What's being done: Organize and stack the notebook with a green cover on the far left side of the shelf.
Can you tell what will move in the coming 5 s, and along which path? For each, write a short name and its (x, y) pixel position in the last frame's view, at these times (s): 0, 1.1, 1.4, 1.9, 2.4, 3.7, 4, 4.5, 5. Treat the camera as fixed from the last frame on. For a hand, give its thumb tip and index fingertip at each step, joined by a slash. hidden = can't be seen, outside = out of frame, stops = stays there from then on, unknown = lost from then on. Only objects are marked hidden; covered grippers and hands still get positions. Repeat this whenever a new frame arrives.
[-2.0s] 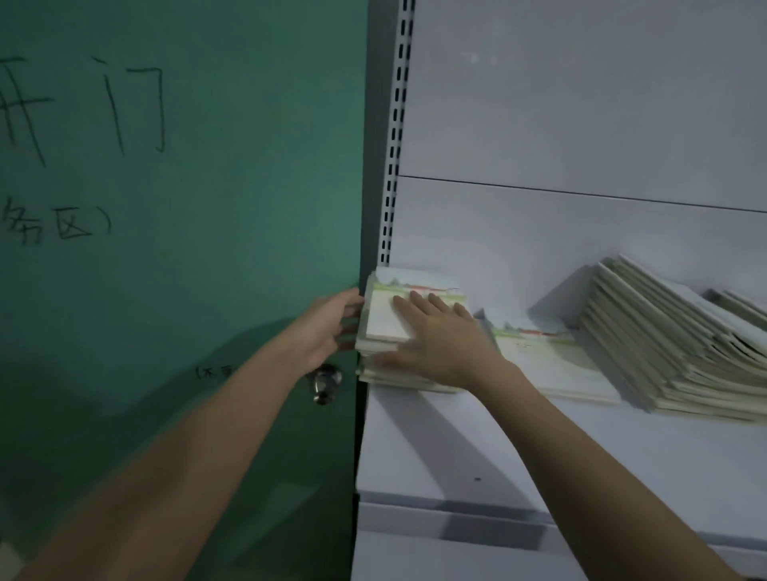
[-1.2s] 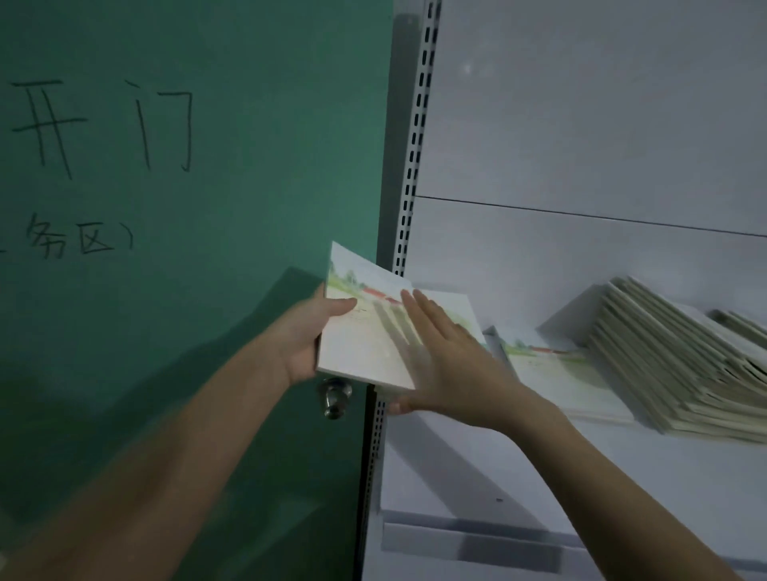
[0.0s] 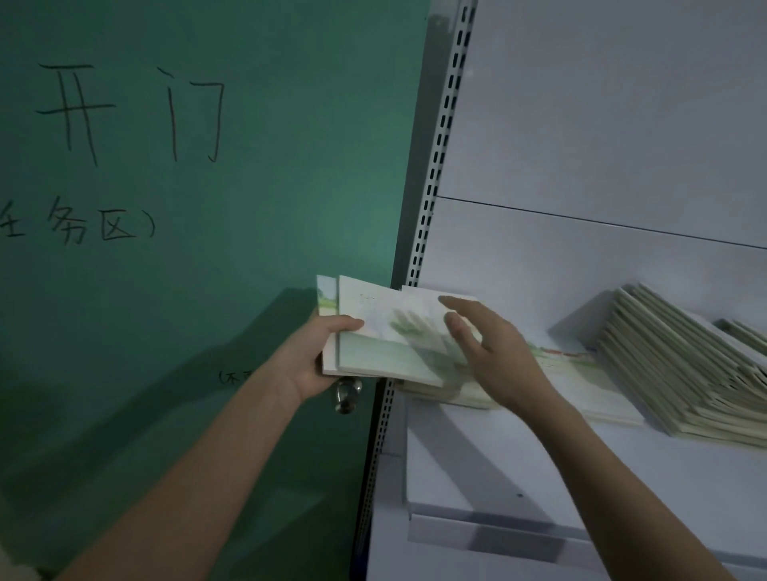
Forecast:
notebook with red-roofed houses cover: (328, 321) (333, 290) (398, 274) hidden hidden hidden hidden hidden hidden
white notebook with teal band: hidden (391, 314) (459, 304) (608, 349) (574, 362) stops
white notebook with teal band: hidden (460, 330) (460, 330) (460, 330) (460, 330) (460, 330) (459, 336) (374, 351) (334, 363)
white notebook with teal band: hidden hidden hidden hidden hidden hidden hidden (469, 341) (453, 353)
left hand: (363, 329)/(359, 311) (381, 304)/(372, 293) (446, 302)/(424, 288) (579, 377)/(593, 355) (597, 388)/(583, 360) (383, 328)/(375, 327) (379, 322)/(387, 328) (354, 349)/(357, 328) (308, 351)/(313, 320)
right hand: (449, 313)/(439, 294) (390, 354)/(379, 319) (507, 322)/(503, 306) (646, 369)/(640, 353) (602, 378)/(607, 372) (411, 382)/(431, 325) (466, 371)/(445, 330) (368, 420)/(367, 340) (437, 388)/(439, 349)

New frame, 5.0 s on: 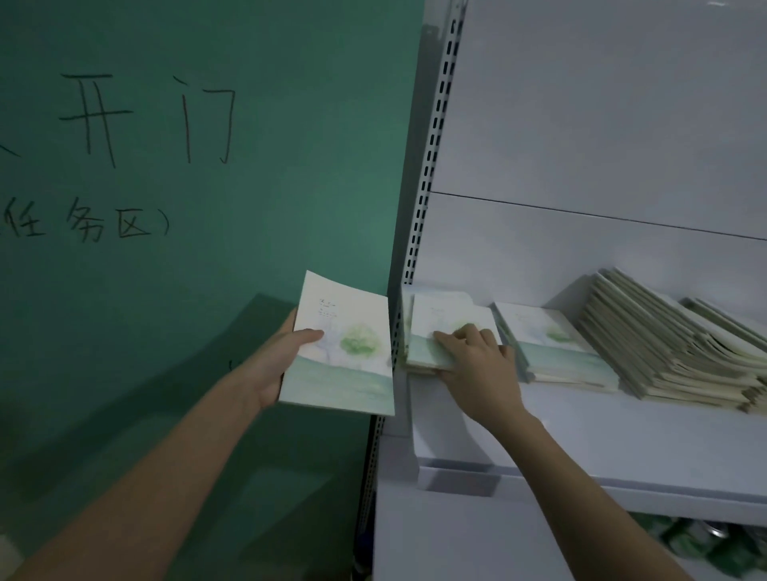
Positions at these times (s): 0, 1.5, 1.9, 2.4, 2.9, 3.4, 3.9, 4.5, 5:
white notebook with teal band: (451, 332) (353, 337) (313, 344) (383, 325) hidden hidden hidden hidden hidden
notebook with green field cover: hidden (429, 305) (370, 333) (428, 303) (551, 325) (545, 331) (545, 330) (556, 331) (555, 331)
left hand: (321, 334)/(323, 306) (335, 329)/(324, 305) (346, 319)/(333, 311) (409, 297)/(387, 291) (539, 334)/(539, 317) (570, 321)/(529, 311) (559, 379)/(532, 319) (560, 374)/(535, 320) (403, 323)/(398, 315)
right hand: (436, 364)/(437, 330) (424, 309)/(418, 293) (335, 389)/(334, 338) (475, 323)/(462, 304) (603, 338)/(593, 326) (585, 339)/(580, 332) (584, 380)/(593, 332) (592, 361)/(586, 342) (436, 351)/(445, 312)

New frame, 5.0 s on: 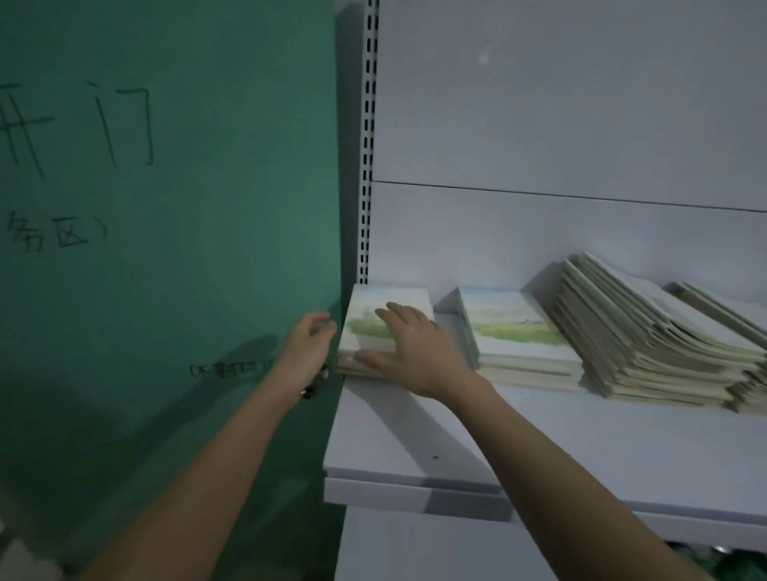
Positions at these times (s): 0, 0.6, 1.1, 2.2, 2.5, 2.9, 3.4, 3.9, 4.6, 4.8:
notebook with green field cover: (386, 319) (344, 322) (283, 324) (277, 278) (364, 261) (458, 285) hidden hidden hidden hidden
notebook with green field cover: hidden (377, 319) (377, 319) (331, 288) (423, 287) (516, 306) (508, 319) (521, 319) stops
notebook with green field cover: hidden hidden hidden hidden (404, 325) (404, 325) (404, 325) (404, 325) (374, 325) (327, 330)
left hand: (332, 320)/(332, 312) (307, 296)/(331, 310) (258, 331)/(269, 322) (305, 288)/(317, 288) (398, 281)/(403, 284) (488, 313)/(487, 303) (494, 321)/(495, 301) (368, 316)/(366, 294) (310, 330)/(323, 334) (301, 308)/(330, 323)
right hand: (359, 349)/(379, 307) (333, 362)/(312, 324) (335, 346)/(363, 309) (352, 285)/(364, 259) (467, 301)/(453, 289) (568, 316)/(550, 316) (546, 328)/(540, 324) (443, 322)/(431, 313) (356, 352)/(363, 326) (312, 360)/(316, 330)

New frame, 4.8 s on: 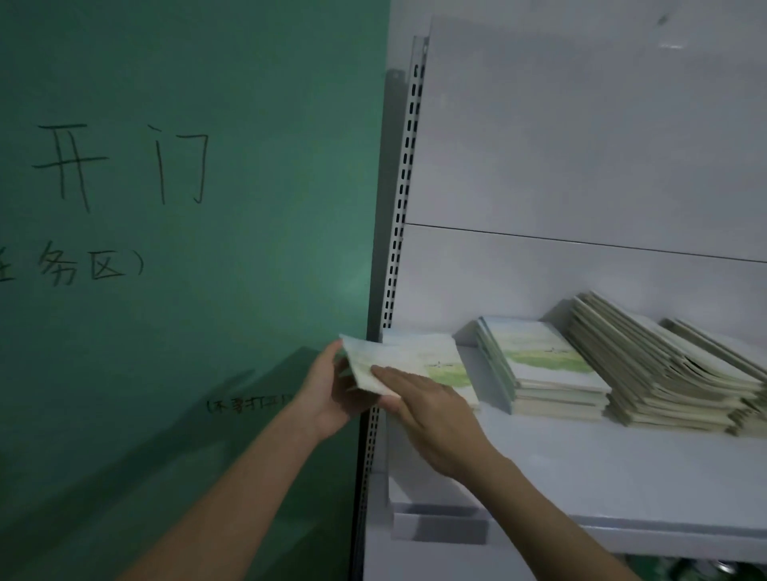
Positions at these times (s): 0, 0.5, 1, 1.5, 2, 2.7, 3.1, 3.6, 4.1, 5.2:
notebook with green field cover: (386, 365) (321, 378) (324, 374) (277, 349) (257, 346) hidden hidden hidden hidden hidden
notebook with green field cover: (439, 365) (439, 365) (412, 362) (330, 377) (321, 368) hidden hidden hidden hidden hidden
green notebook with cottage cover: hidden hidden hidden (417, 372) (422, 365) (393, 355) (473, 346) (544, 343) stops
green notebook with cottage cover: hidden hidden hidden hidden hidden (456, 372) (456, 372) (456, 372) (456, 372) (429, 372)
left hand: (351, 344)/(378, 358) (308, 384)/(308, 358) (308, 364)/(311, 355) (306, 371)/(313, 368) (286, 363)/(299, 361) (378, 353)/(383, 350) (469, 347)/(461, 341) (539, 345)/(522, 340) (561, 335)/(509, 321) (381, 378)/(378, 375)
right hand: (382, 396)/(373, 365) (387, 390)/(398, 355) (395, 358)/(396, 340) (324, 391)/(320, 364) (395, 390)/(400, 363) (376, 385)/(360, 360) (515, 356)/(508, 342) (575, 353)/(572, 348) (577, 346)/(570, 345) (405, 406)/(416, 357)

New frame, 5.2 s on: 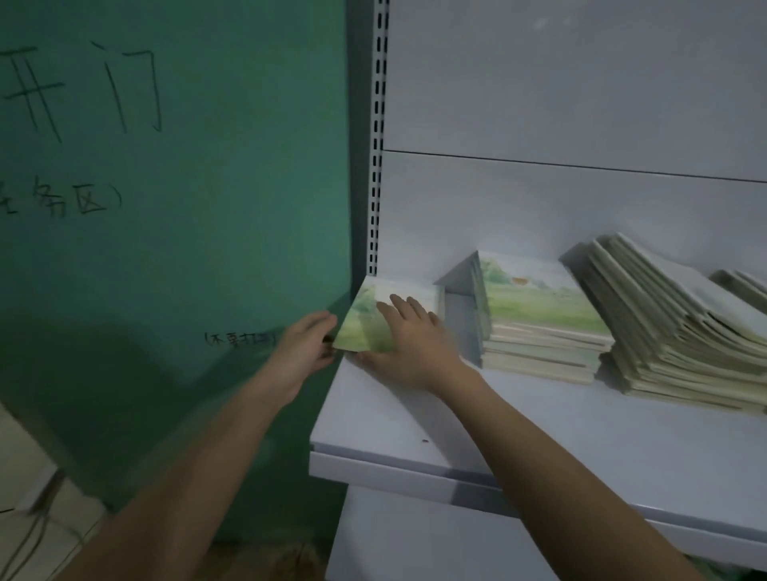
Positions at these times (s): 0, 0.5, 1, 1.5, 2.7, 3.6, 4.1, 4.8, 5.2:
green notebook with cottage cover: (386, 316) (347, 312) (285, 326) (302, 328) hidden hidden hidden hidden hidden
green notebook with cottage cover: hidden (365, 315) (365, 315) (324, 302) hidden hidden hidden hidden hidden
green notebook with cottage cover: hidden hidden hidden (400, 317) (285, 320) (534, 268) (541, 280) (553, 279) (546, 281)
left hand: (336, 320)/(340, 318) (298, 295)/(328, 314) (270, 329)/(278, 313) (284, 303)/(301, 318) (289, 305)/(309, 316) (496, 275)/(502, 262) (538, 325)/(506, 272) (521, 313)/(488, 268) (525, 338)/(496, 275)
right hand: (352, 350)/(380, 301) (320, 335)/(331, 308) (350, 346)/(373, 310) (351, 301)/(350, 291) (253, 346)/(258, 334) (585, 276)/(573, 293) (596, 288)/(571, 294) (592, 287)/(578, 272) (613, 291)/(588, 280)

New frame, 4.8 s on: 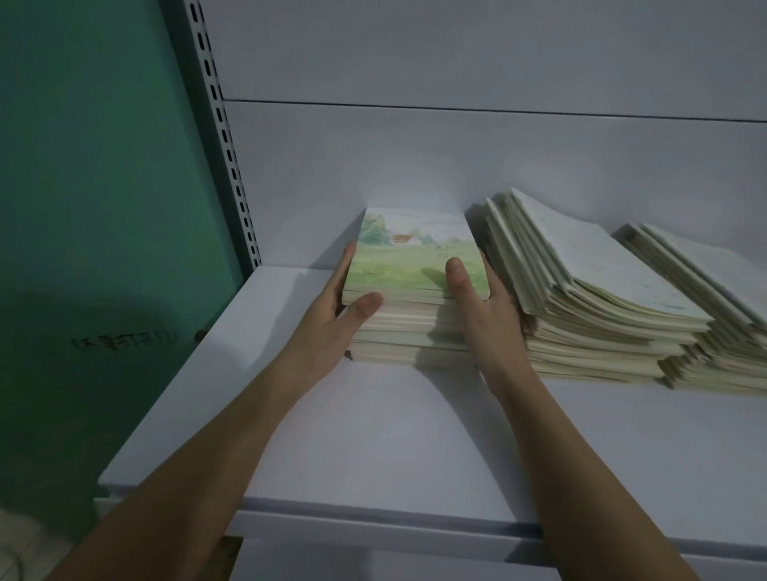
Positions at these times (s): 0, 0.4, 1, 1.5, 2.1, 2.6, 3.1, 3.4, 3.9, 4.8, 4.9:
left hand: (380, 295)/(354, 242) (388, 324)/(363, 250) (363, 334)/(362, 272) (360, 331)/(360, 276) (385, 307)/(354, 256) (375, 339)/(373, 293) (375, 360)/(372, 295) (378, 364)/(364, 282) (365, 292)/(315, 233) (595, 303)/(561, 222) (598, 306)/(548, 227)
right hand: (449, 259)/(449, 240) (477, 262)/(466, 249) (435, 324)/(444, 290) (454, 333)/(448, 299) (446, 308)/(451, 275) (458, 335)/(450, 332) (467, 360)/(452, 326) (467, 362)/(460, 343) (523, 386)/(509, 348) (692, 309)/(676, 284) (702, 301)/(684, 271)

